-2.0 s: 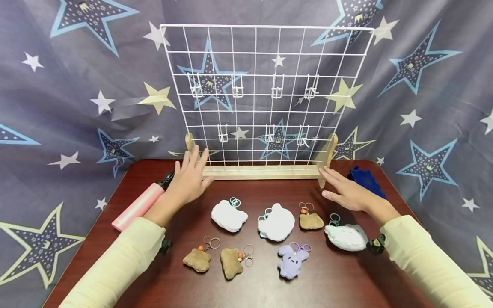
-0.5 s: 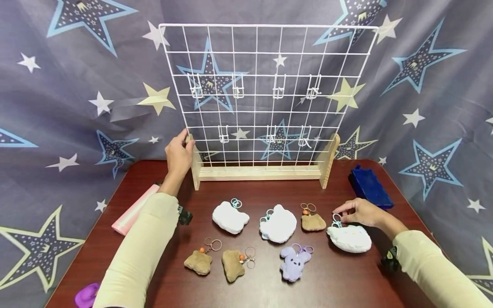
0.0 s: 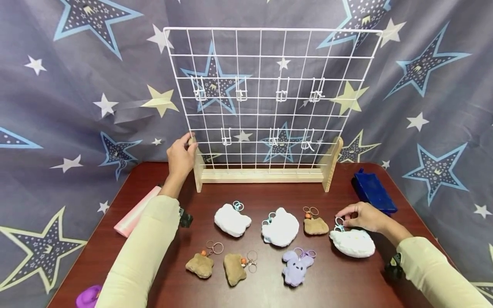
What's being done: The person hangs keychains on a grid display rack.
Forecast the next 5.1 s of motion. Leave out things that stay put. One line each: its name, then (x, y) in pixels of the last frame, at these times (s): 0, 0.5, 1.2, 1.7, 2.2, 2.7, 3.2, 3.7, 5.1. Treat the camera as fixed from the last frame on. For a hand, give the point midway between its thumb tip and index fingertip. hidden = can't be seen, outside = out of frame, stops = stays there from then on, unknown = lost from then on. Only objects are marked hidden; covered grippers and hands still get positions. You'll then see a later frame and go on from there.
white plush cat keychain: (353, 242) (353, 242) (350, 236) (347, 227) (350, 201) (349, 173) (335, 147) (317, 132) (313, 131)
right hand: (334, 220) (336, 219) (340, 208) (343, 199) (352, 175) (359, 145) (345, 117) (325, 101) (328, 113)

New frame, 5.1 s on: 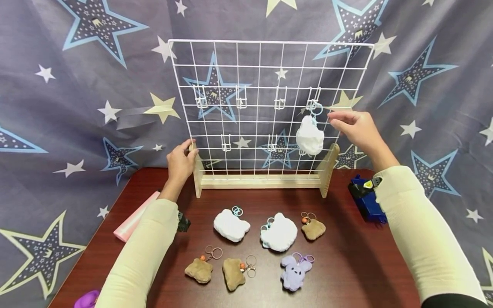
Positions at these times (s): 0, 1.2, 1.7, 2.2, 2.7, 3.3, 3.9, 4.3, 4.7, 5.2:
brown plush keychain: (313, 229) (313, 229) (313, 229) (313, 229) (313, 229) (313, 228) (314, 229) (314, 230) (315, 228) (314, 216)
right hand: (324, 120) (318, 169) (314, 186) (309, 202) (308, 212) (308, 216) (309, 217) (310, 212) (312, 207) (312, 200)

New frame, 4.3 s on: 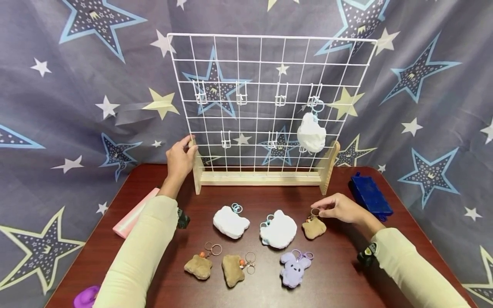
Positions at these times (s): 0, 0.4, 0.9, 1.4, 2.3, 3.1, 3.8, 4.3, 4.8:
brown plush keychain: (313, 228) (315, 226) (313, 214) (310, 205) (307, 181) (290, 141) (284, 125) (278, 123) (278, 123)
right hand: (310, 210) (312, 205) (312, 198) (310, 187) (308, 159) (293, 116) (283, 100) (284, 97) (284, 113)

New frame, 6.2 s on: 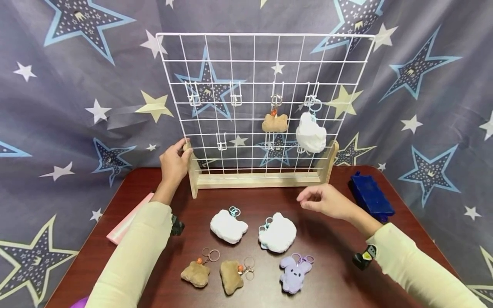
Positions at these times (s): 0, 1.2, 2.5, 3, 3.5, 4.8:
purple plush bunny keychain: (293, 275) (293, 276) (295, 271) (295, 269) (299, 266) (278, 201)
right hand: (294, 203) (287, 257) (290, 258) (291, 253) (292, 235) (274, 177)

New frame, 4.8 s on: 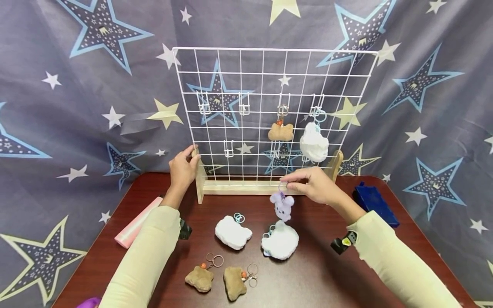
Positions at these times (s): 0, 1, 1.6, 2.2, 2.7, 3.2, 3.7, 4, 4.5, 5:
purple plush bunny keychain: (283, 206) (263, 170) (249, 150) (247, 141) (244, 139) stops
right hand: (279, 184) (259, 145) (246, 125) (243, 114) (242, 112) (248, 117) (249, 144) (248, 159) (245, 177) (242, 196)

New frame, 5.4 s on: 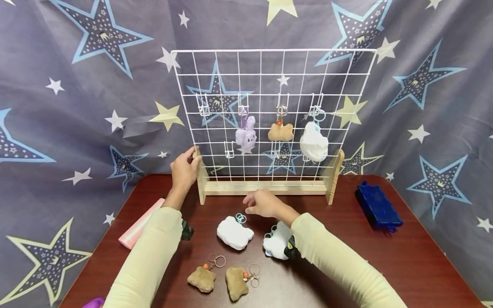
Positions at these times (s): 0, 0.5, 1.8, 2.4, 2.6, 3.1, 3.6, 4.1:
white plush cat keychain: (235, 233) (235, 233) (235, 233) (236, 232) (236, 231) (236, 228) (241, 216) (238, 213)
right hand: (240, 207) (237, 216) (237, 216) (239, 208) (238, 208) (235, 204) (234, 199) (231, 194)

